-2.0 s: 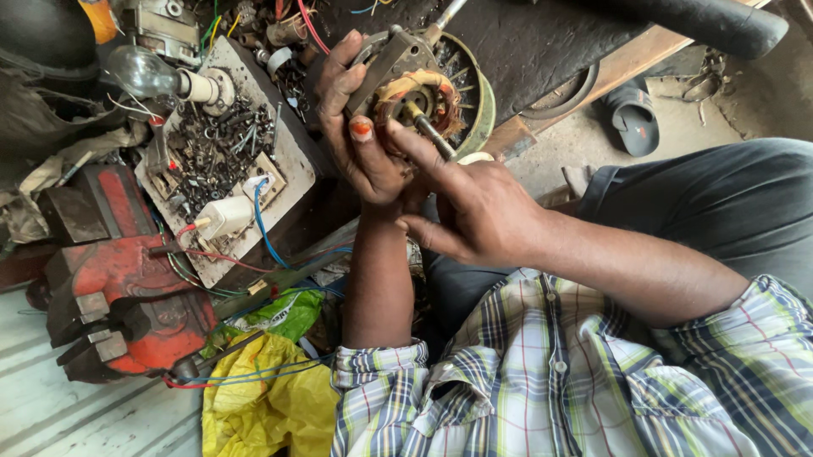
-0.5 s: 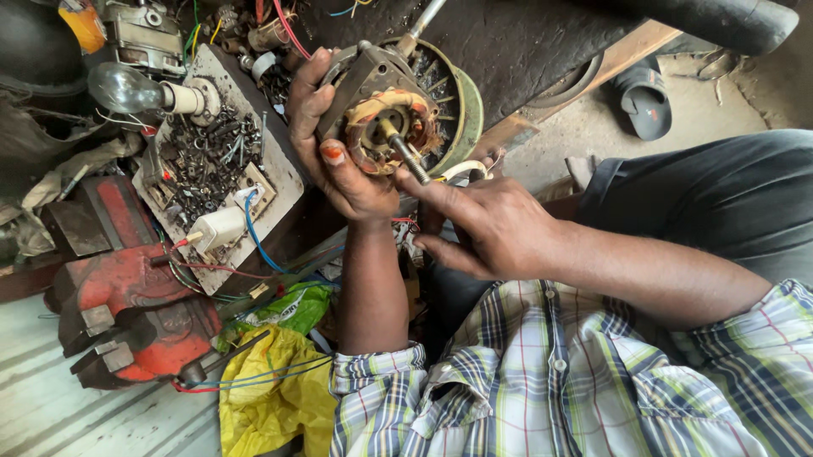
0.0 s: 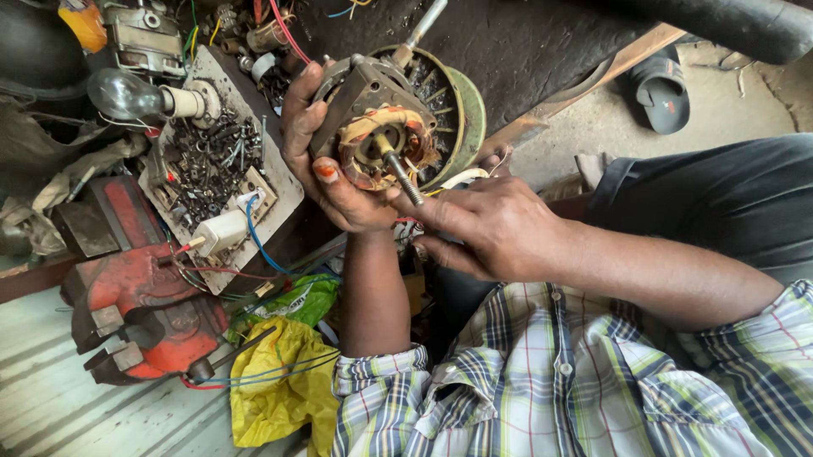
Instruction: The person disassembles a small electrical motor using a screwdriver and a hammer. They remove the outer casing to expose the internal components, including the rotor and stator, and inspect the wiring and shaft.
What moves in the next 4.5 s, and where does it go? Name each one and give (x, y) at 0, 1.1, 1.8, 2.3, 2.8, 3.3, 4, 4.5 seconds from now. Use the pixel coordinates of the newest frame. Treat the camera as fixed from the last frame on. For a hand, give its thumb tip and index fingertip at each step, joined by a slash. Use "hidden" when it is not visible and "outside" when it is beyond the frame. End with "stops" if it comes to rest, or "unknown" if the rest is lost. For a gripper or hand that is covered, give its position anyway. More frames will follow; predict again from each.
right hand: (429, 250)/(400, 199) (414, 207)/(433, 187) (410, 214)/(412, 201) (415, 209)/(393, 198) (426, 202)/(428, 198) (412, 216)/(420, 197) (446, 213)/(412, 192) (450, 217)/(421, 195)

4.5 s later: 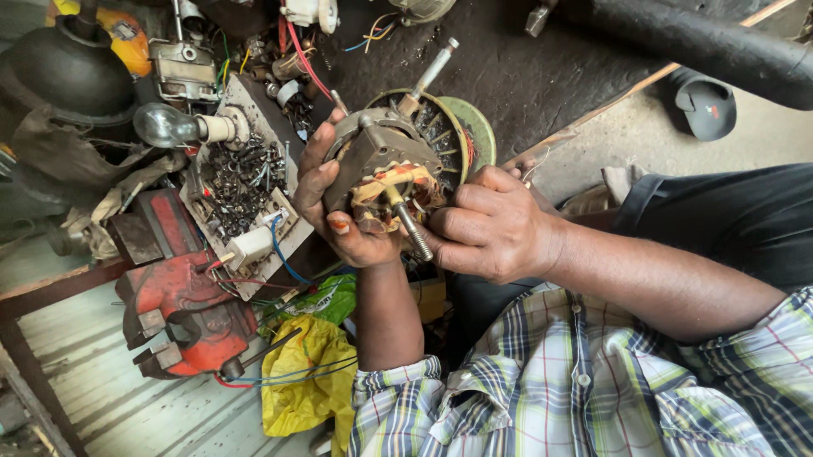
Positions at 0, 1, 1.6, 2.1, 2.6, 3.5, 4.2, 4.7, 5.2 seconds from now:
electric motor with copper windings: (384, 168) (385, 196) (384, 178) (386, 178) (392, 168) (396, 152) (410, 151) stops
small orange-handled screwdriver: hidden hidden (192, 178) (231, 75) (257, 7) (491, 286) (491, 233) (477, 224) (474, 226)
left hand: (336, 219)/(334, 166) (322, 223)/(338, 167) (328, 217)/(320, 166) (251, 51)/(260, 55) (255, 13)/(249, 25) (449, 284)/(396, 256) (427, 211)/(330, 155) (430, 216)/(335, 152) (431, 215)/(336, 151)
right hand: (448, 255)/(420, 235) (421, 249)/(396, 240) (429, 220)/(414, 214) (417, 233)/(402, 227) (428, 239)/(405, 229) (500, 299)/(491, 275) (486, 242)/(482, 219) (465, 240)/(462, 213) (456, 243)/(462, 216)

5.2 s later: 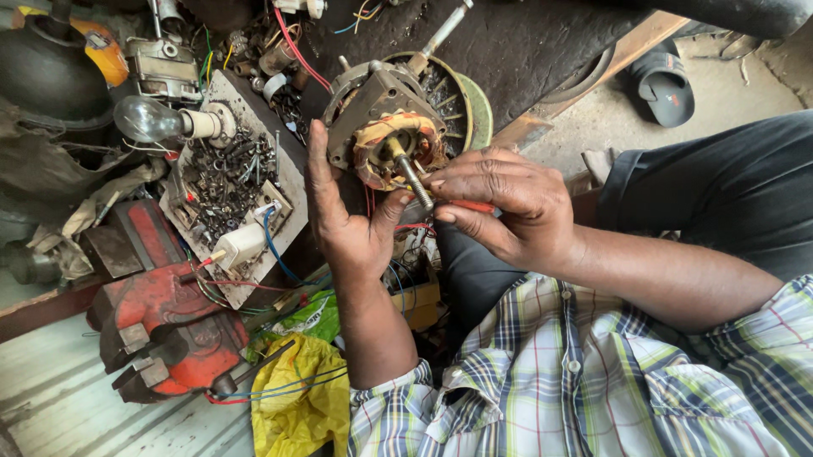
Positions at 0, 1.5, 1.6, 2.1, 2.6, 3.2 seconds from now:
small orange-handled screwdriver: (457, 202) (416, 195) (415, 196) (411, 198) (438, 211) (441, 201)
right hand: (439, 218)/(443, 190) (432, 227)/(437, 198) (431, 228)/(435, 199) (427, 234)/(432, 203) (442, 237)/(446, 212) (464, 216)/(464, 191)

